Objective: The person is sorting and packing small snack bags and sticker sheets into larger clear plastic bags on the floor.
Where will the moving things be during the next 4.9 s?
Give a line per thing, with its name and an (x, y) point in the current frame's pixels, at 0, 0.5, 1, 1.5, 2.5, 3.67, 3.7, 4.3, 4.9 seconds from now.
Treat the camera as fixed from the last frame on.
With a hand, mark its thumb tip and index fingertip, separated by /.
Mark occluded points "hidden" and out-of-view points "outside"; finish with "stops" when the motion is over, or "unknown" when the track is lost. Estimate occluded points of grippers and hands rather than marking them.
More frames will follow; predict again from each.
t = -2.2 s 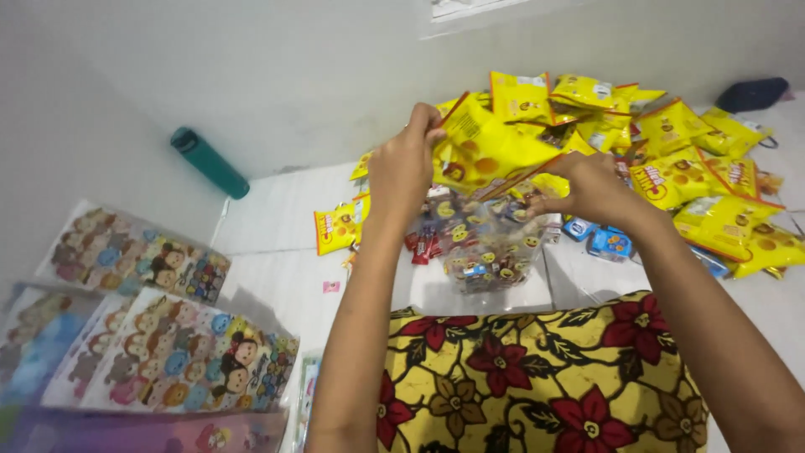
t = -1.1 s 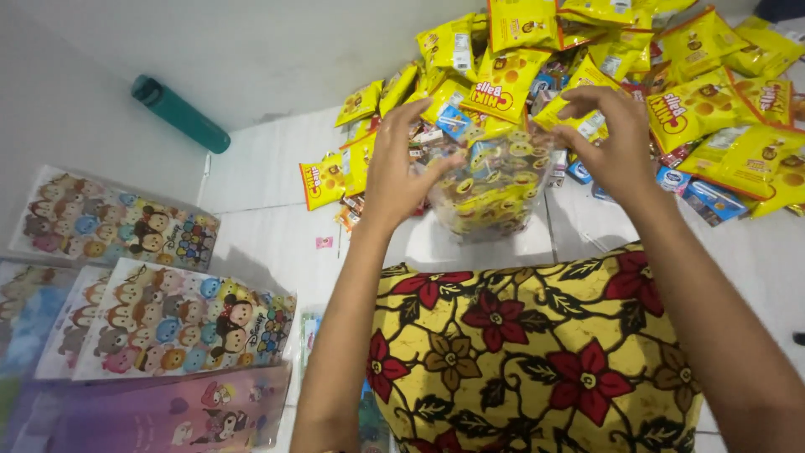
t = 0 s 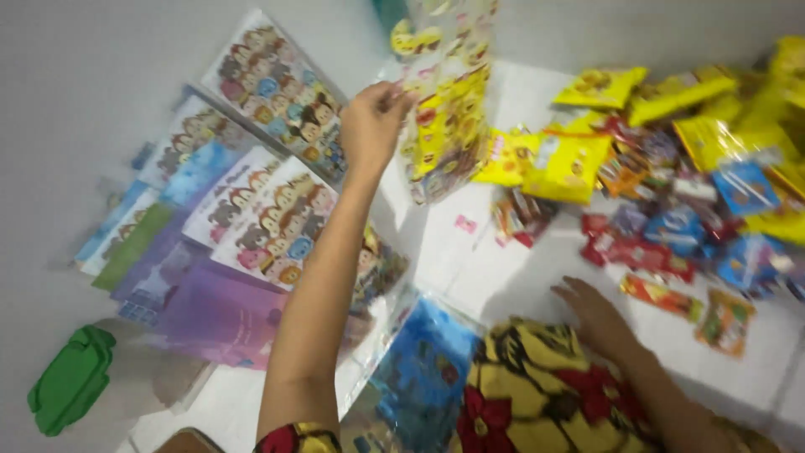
yellow Chiki Balls snack bag: (449, 120) (326, 133) (321, 127) stops
clear emoji-print plastic bag: (447, 88) (306, 120) (303, 113) (308, 114) (329, 129) stops
blue Tayo plastic bag: (409, 384) (409, 384) (409, 384) (409, 384) (416, 403) (429, 388) (435, 382) outside (765, 332)
left hand: (415, 91)/(404, 107) (263, 134)/(263, 130) (262, 121)/(262, 121) (295, 83)/(255, 56) (430, 333)/(408, 311) (407, 286)/(396, 279) (413, 277)/(397, 266) (754, 399)/(789, 389) (635, 353)/(666, 356)
right hand: (558, 329)/(554, 289) (527, 324)/(542, 264) (526, 323)/(543, 264) (530, 319)/(543, 258) (610, 357)/(609, 330) (635, 373)/(630, 352) (633, 372)/(631, 351) outside (784, 335)/(798, 321)

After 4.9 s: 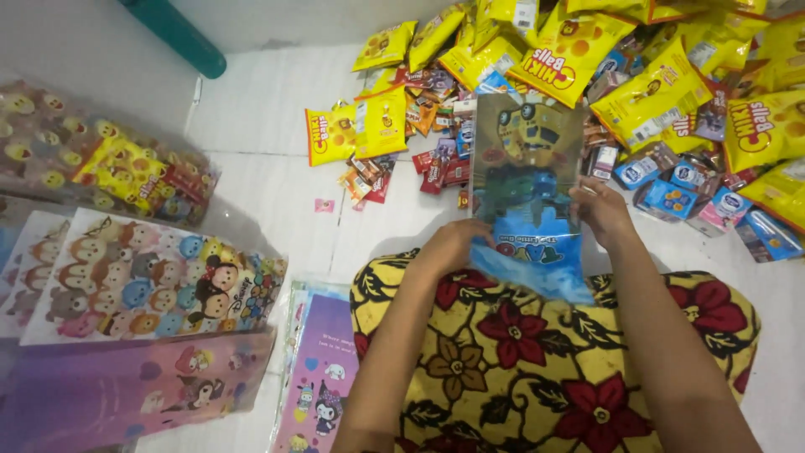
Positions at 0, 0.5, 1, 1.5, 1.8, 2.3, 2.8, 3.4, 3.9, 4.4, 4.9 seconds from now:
blue Tayo plastic bag: (528, 195) (573, 171) (535, 163) (532, 176) (544, 179) (547, 177) (545, 175) (543, 179) (519, 166) stops
small blue and pink milk carton: (667, 200) (667, 200) (667, 200) (667, 200) (667, 200) (667, 200) (667, 200) (667, 200) (667, 200) (650, 191) (532, 189)
left hand: (475, 252)/(493, 244) (469, 251)/(500, 248) (476, 221)/(465, 215) (469, 231)/(463, 229) (482, 238)/(472, 228) (500, 224)/(501, 222) (491, 232)/(501, 232) (486, 235)/(499, 223) (484, 233)/(496, 220) (483, 227)/(494, 218) (484, 225)/(498, 213)
right hand: (570, 193)/(577, 179) (642, 173)/(640, 160) (553, 230)/(574, 208) (540, 266)/(547, 226) (551, 243)/(549, 236) (551, 246)/(549, 231) (542, 247)/(552, 221) (571, 183)/(584, 183) (630, 202)/(649, 183) (634, 205)/(666, 182) (543, 212)/(560, 180)

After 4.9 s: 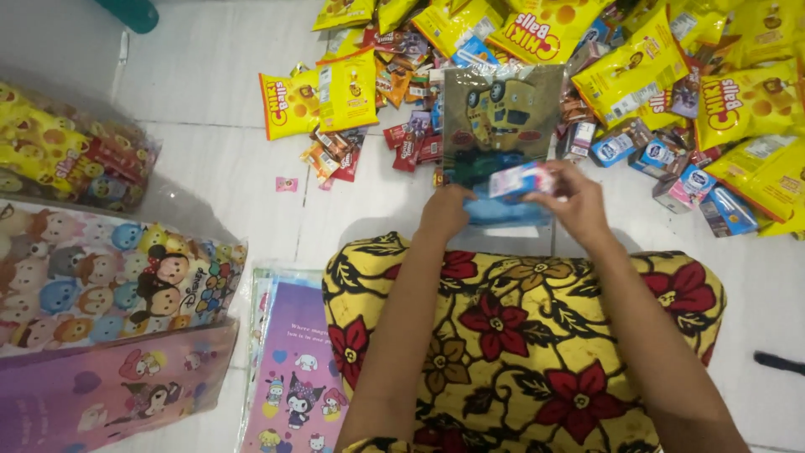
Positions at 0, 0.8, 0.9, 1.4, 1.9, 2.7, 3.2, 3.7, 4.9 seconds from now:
small blue and pink milk carton: (521, 181) (511, 205) (508, 203) (510, 206) (523, 206) stops
red Good Time snack packet: (407, 154) (407, 154) (407, 154) (407, 154) (407, 154) (410, 139) (494, 172) (495, 179) (493, 179)
left hand: (461, 213)/(475, 200) (464, 211)/(477, 188) (464, 214)/(481, 192) (452, 207)/(473, 184) (447, 171)/(442, 159) (406, 138)/(398, 124) (481, 165)/(499, 176) (484, 166)/(504, 168) (429, 187)/(424, 194)
right hand: (525, 201)/(543, 167) (519, 214)/(528, 193) (512, 216)/(520, 193) (522, 219)/(524, 200) (544, 201)/(538, 187) (551, 197)/(546, 189) stops

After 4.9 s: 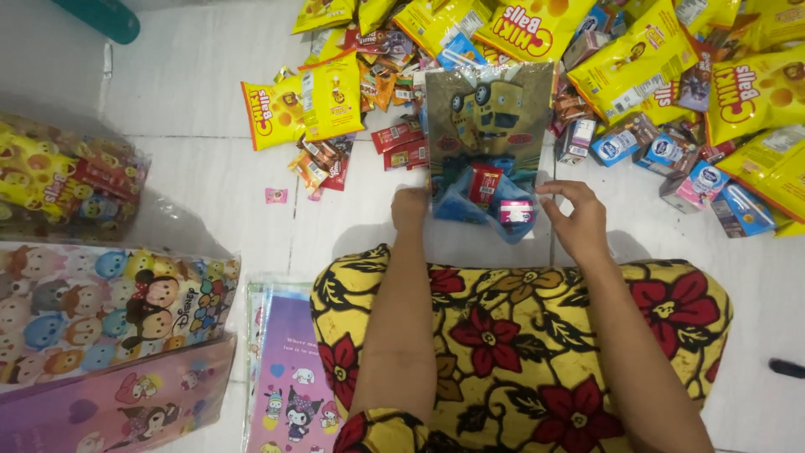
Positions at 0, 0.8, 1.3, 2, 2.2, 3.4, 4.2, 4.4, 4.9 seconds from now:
orange-red wafer bar: hidden (377, 135) (490, 180) (473, 174) (480, 160) stops
small orange snack packet: (308, 170) (308, 170) (308, 170) (308, 170) (308, 170) hidden (481, 186) (489, 192) (483, 190)
left hand: (422, 189)/(418, 196) (357, 138)/(361, 137) (480, 174)/(481, 178) (456, 170)/(453, 173) (419, 147)/(417, 151) (396, 167)/(382, 163) (476, 180)/(476, 170) (486, 180)/(483, 178) (460, 154)/(467, 150)

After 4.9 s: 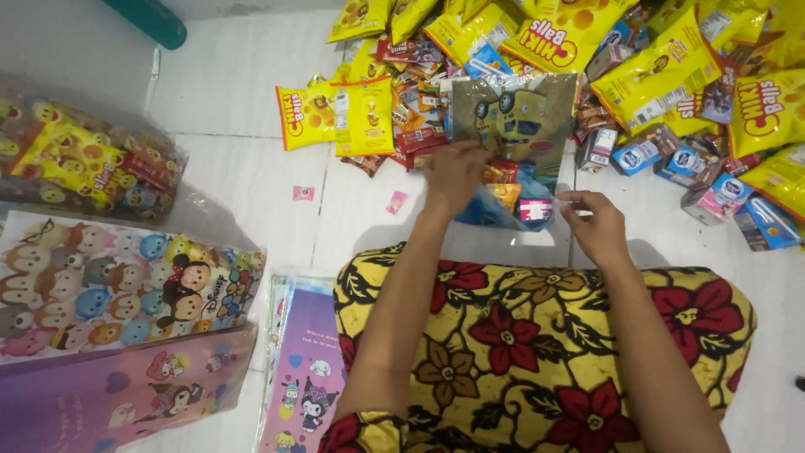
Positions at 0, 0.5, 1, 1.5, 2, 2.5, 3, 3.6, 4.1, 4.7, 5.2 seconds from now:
small pink candy: (396, 201) (396, 201) (396, 201) (396, 201) (392, 191) (402, 185) (410, 192) (482, 161) (477, 169) hidden hidden
small brown candy packet: hidden hidden (421, 171) (420, 171) (426, 191) (431, 212) (435, 217) (490, 161) hidden hidden hidden
left hand: (481, 160)/(488, 157) (448, 178)/(451, 166) (433, 177)/(434, 179) (441, 187)/(437, 182) (397, 193)/(401, 191) (403, 185)/(407, 186) (424, 218)/(424, 203) (501, 157)/(490, 145) (487, 171)/(485, 171) (510, 172)/(512, 162) (464, 159)/(470, 151)

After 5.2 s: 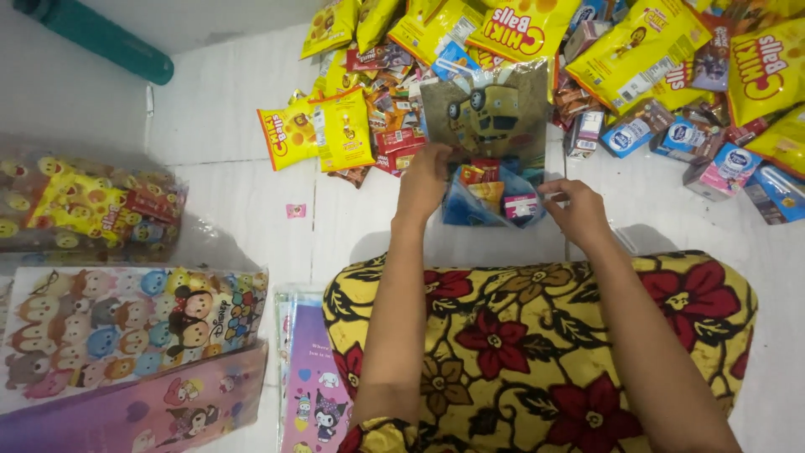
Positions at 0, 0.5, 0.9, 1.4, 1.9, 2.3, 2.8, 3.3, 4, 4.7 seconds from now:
blue Tayo plastic bag: (488, 147) (492, 148) (495, 154) (497, 157) (495, 159) (495, 152) (487, 157) (488, 177) (489, 199) (512, 153)
left hand: (442, 158)/(449, 149) (453, 203)/(449, 195) (441, 187)/(440, 183) (467, 199)/(462, 187) (471, 190)/(473, 186) (441, 191)/(441, 187) (430, 171)/(426, 174) (398, 143)/(390, 148) (382, 144)/(382, 140) (484, 225)/(465, 196)
right hand: (548, 202)/(543, 188) (549, 208)/(545, 201) (549, 204)/(550, 201) (561, 196)/(560, 193) (556, 197)/(556, 186) (567, 188)/(565, 184) (588, 164)/(592, 160) (623, 106)/(623, 107) (641, 97)/(659, 95) (517, 225)/(526, 199)

